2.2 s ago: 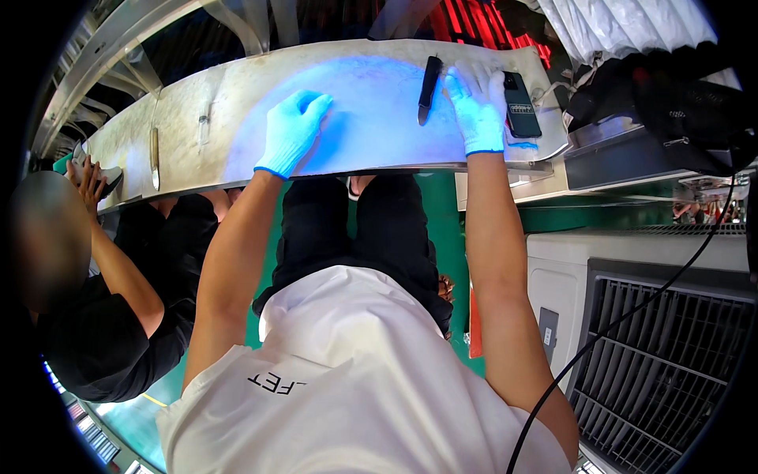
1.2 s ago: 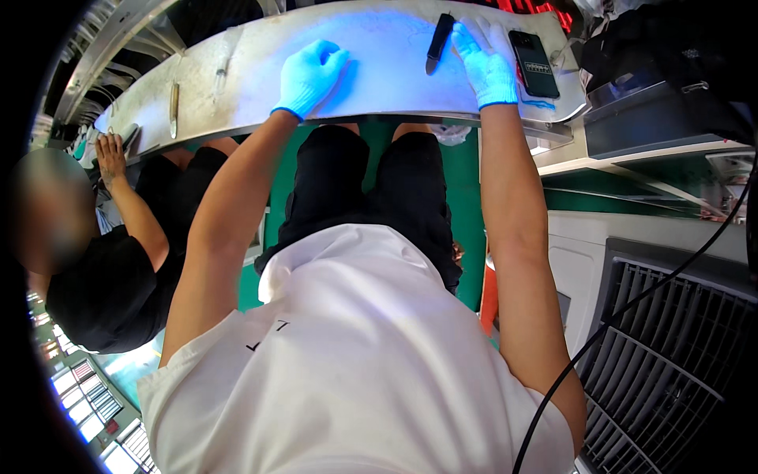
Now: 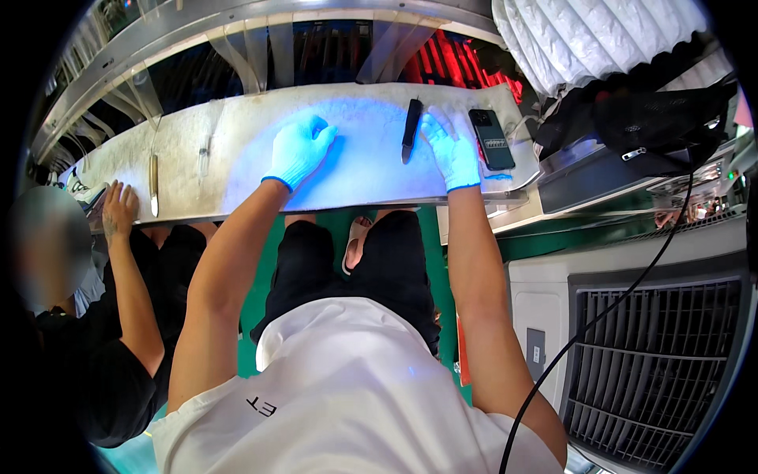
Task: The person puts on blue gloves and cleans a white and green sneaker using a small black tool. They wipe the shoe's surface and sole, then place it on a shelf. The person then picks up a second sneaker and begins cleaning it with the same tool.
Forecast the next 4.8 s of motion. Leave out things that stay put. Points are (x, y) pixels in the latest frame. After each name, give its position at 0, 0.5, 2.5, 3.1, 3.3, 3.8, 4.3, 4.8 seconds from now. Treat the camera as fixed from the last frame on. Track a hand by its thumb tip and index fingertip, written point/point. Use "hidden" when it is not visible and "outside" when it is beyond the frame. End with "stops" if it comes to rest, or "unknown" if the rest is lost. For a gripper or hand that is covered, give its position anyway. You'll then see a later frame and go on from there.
black-handled knife tool: (410, 130) (410, 130) (407, 115) (409, 117) (408, 114) stops
left hand: (332, 132)/(323, 134) (332, 107)/(324, 113) (284, 294)/(280, 292) (323, 121)/(328, 113) (317, 90)/(322, 89) (341, 114)/(342, 106) stops
right hand: (459, 113)/(443, 105) (451, 116)/(437, 109) (389, 123)/(407, 111) (391, 128)/(414, 108) (393, 125)/(410, 110) (401, 124)/(416, 117) (389, 128)/(412, 109) (395, 126)/(413, 114)

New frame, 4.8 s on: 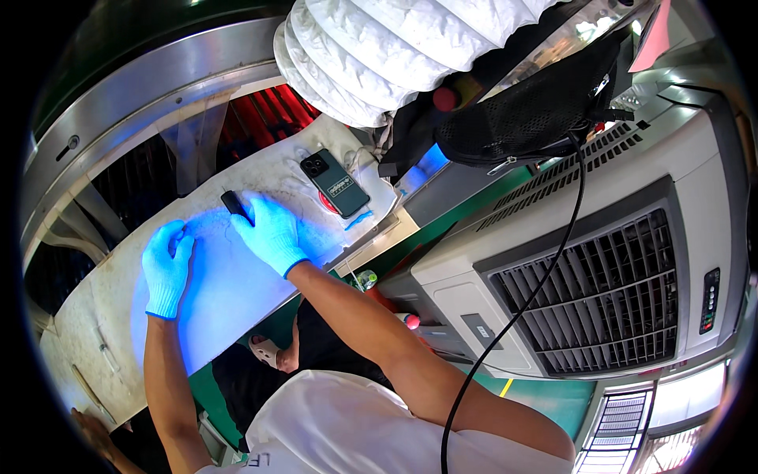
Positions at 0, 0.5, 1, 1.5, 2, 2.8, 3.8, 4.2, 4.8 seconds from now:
right hand: (236, 219)/(248, 195) (238, 218)/(248, 197) (237, 211)/(250, 206) (245, 198)/(255, 192) (245, 198)/(254, 193) (243, 200)/(252, 198) stops

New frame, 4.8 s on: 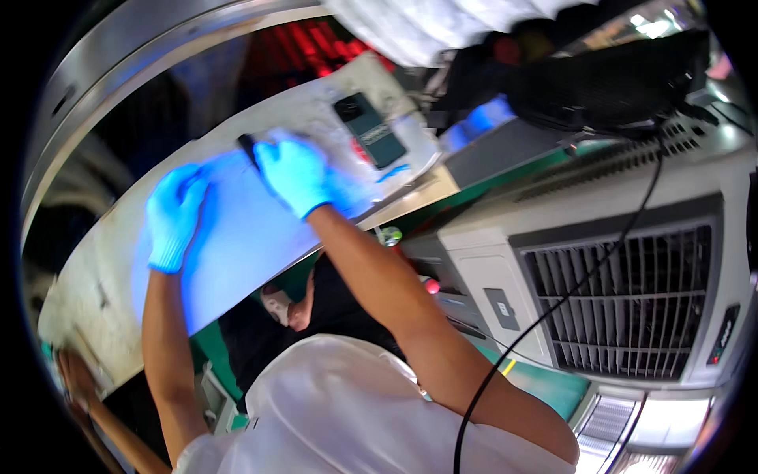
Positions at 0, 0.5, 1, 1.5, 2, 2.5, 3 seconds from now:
black-handled knife tool: (251, 153) (240, 166) (209, 227) (207, 266) (199, 403) hidden hidden
left hand: (199, 184)/(194, 172) (203, 175)/(202, 168) (235, 198)/(221, 165) (231, 220)/(215, 212) (226, 395)/(219, 390) (243, 451)/(232, 449) (198, 435)/(182, 434)
right hand: (262, 147)/(273, 142) (265, 159)/(280, 134) (245, 170)/(243, 153) (263, 136)/(263, 126) (259, 145)/(259, 133) (253, 152)/(250, 142) (255, 155)/(253, 142)

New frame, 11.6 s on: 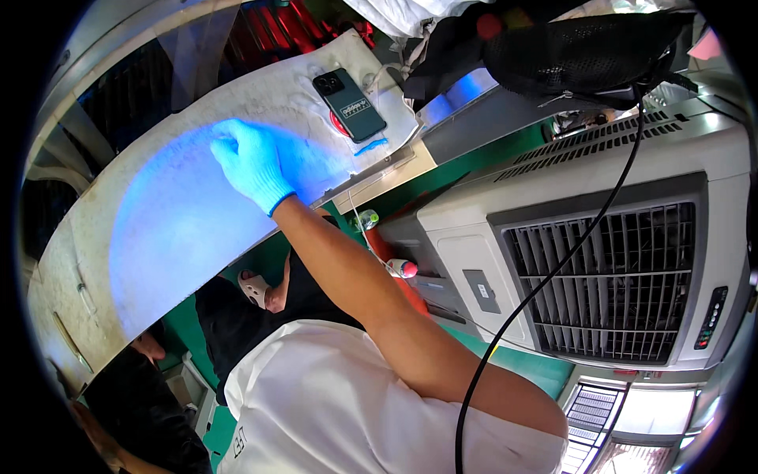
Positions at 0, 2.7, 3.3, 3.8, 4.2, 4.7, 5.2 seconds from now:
right hand: (217, 146)/(220, 132) (238, 139)/(238, 125) stops

